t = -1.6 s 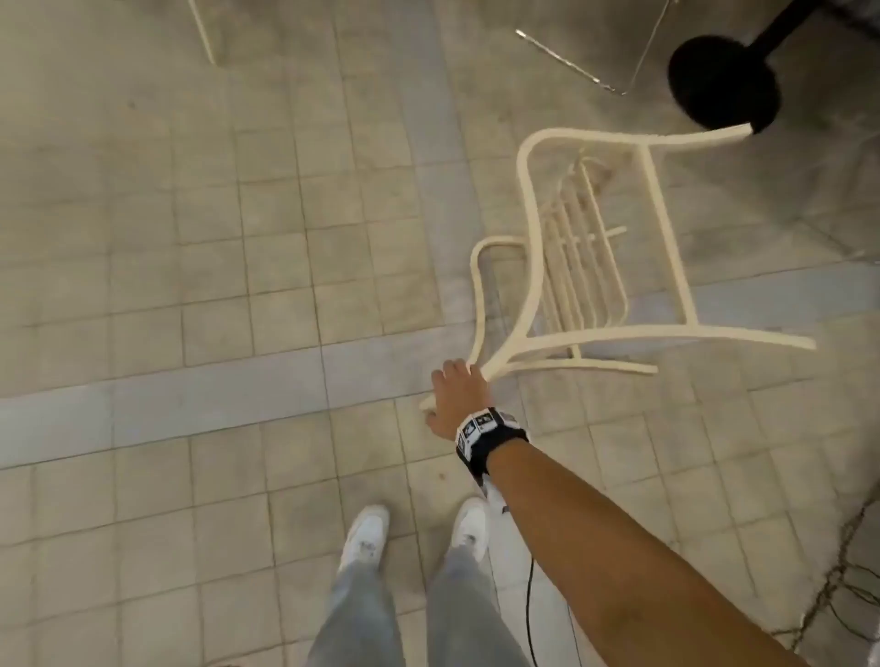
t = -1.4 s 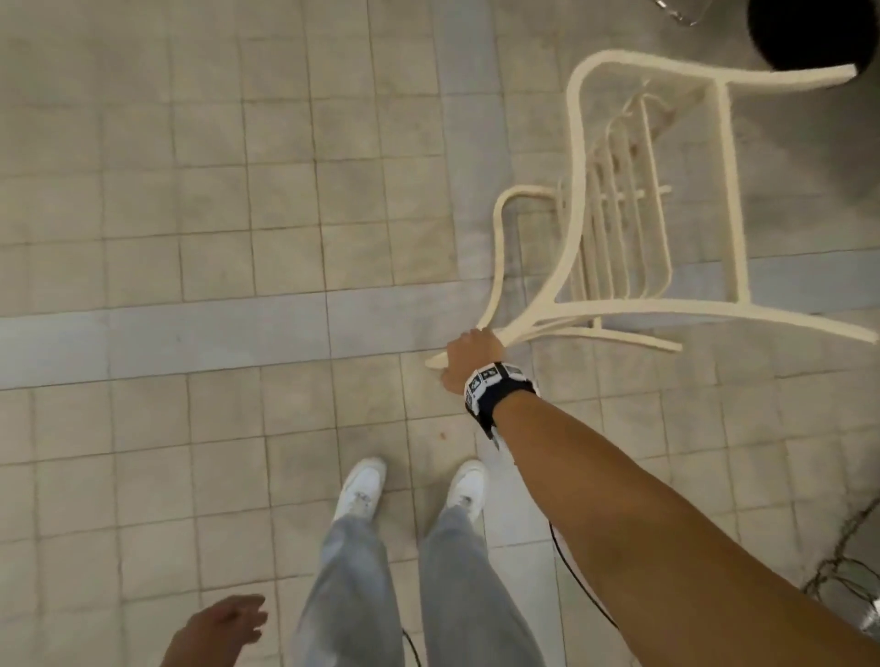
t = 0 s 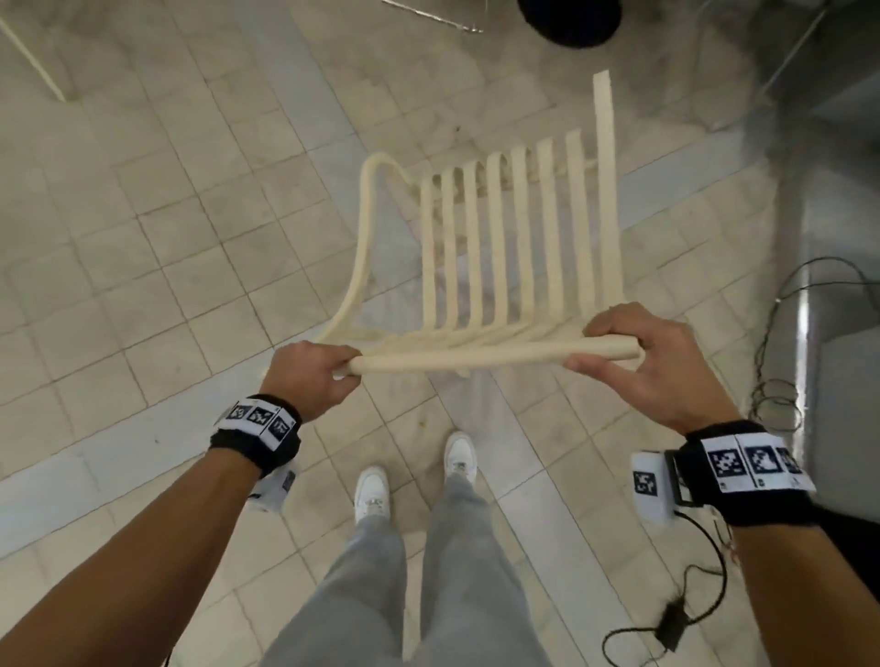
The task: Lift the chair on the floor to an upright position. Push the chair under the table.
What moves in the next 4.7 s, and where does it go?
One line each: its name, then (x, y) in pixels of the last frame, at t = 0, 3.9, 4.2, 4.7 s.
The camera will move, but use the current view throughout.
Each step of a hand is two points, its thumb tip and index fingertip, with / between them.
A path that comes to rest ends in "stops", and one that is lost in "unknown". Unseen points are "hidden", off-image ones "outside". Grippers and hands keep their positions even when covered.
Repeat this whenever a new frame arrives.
cream slatted armchair: (488, 275) outside outside outside
right hand: (571, 359)/(589, 344) outside/(675, 14) outside outside

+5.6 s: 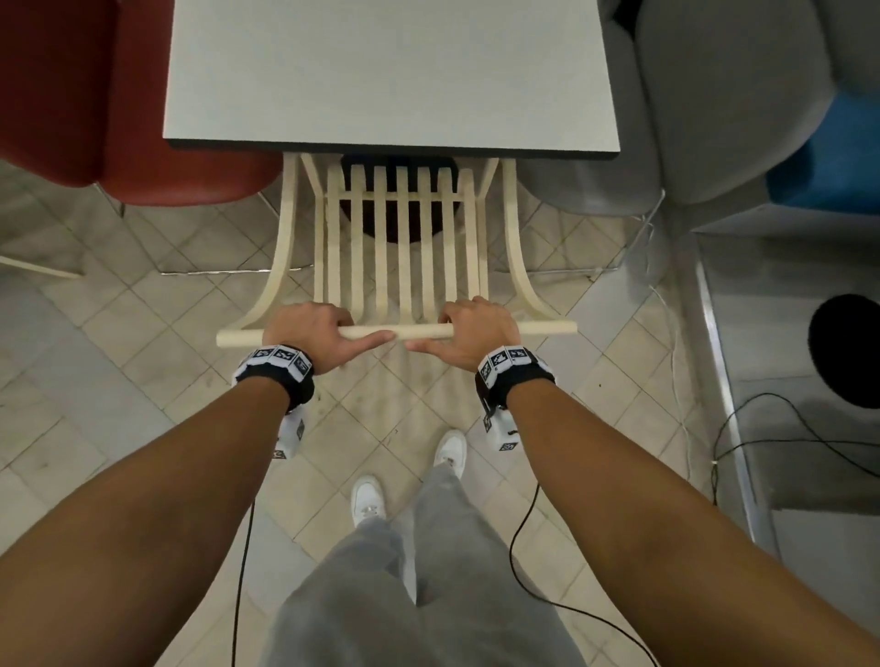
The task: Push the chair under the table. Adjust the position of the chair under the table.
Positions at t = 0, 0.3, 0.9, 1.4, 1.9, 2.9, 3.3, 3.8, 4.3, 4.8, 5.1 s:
cream slatted armchair: (400, 268) (403, 246) (385, 240) (379, 249) (383, 255) (409, 276) (410, 282) (412, 273) (406, 271) (403, 278) (404, 282)
left hand: (391, 336)/(341, 348) (397, 313)/(349, 325) (392, 312)/(337, 328) (376, 321)/(321, 341) (378, 341)/(318, 354) (358, 360)/(340, 349) (355, 373)/(339, 357) (337, 359)/(326, 342) (330, 357)/(323, 339) (327, 371)/(322, 352) (330, 373)/(325, 355)
right hand: (408, 344)/(449, 331) (409, 320)/(447, 310) (437, 309)/(477, 311) (426, 323)/(475, 331) (425, 332)/(467, 339) (470, 347)/(492, 339) (475, 361)/(496, 353) (473, 352)/(490, 342) (473, 343)/(489, 332) (475, 353)/(486, 339) (475, 358)/(488, 345)

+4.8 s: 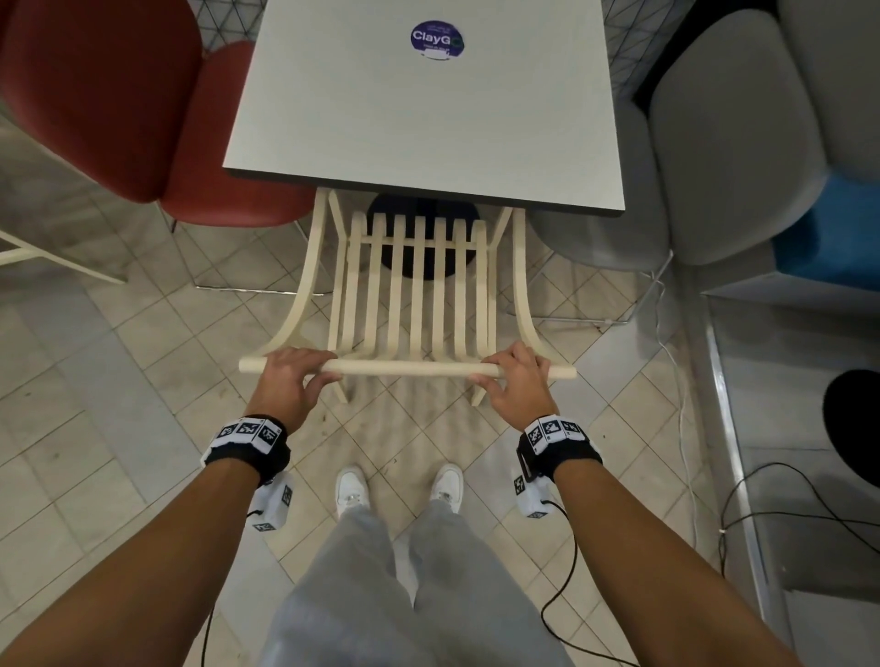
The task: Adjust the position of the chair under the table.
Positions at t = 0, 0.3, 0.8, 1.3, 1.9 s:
cream slatted armchair: (414, 301) (414, 304) (420, 295) (423, 289) (423, 284)
left hand: (335, 378)/(333, 361) (338, 381)/(335, 364) (346, 367)/(343, 351) (348, 357)/(345, 342) (348, 350)/(345, 336)
right hand: (474, 376)/(486, 365) (473, 380)/(488, 371) (484, 368)/(497, 359) (485, 362)/(495, 351) (482, 358)/(493, 350)

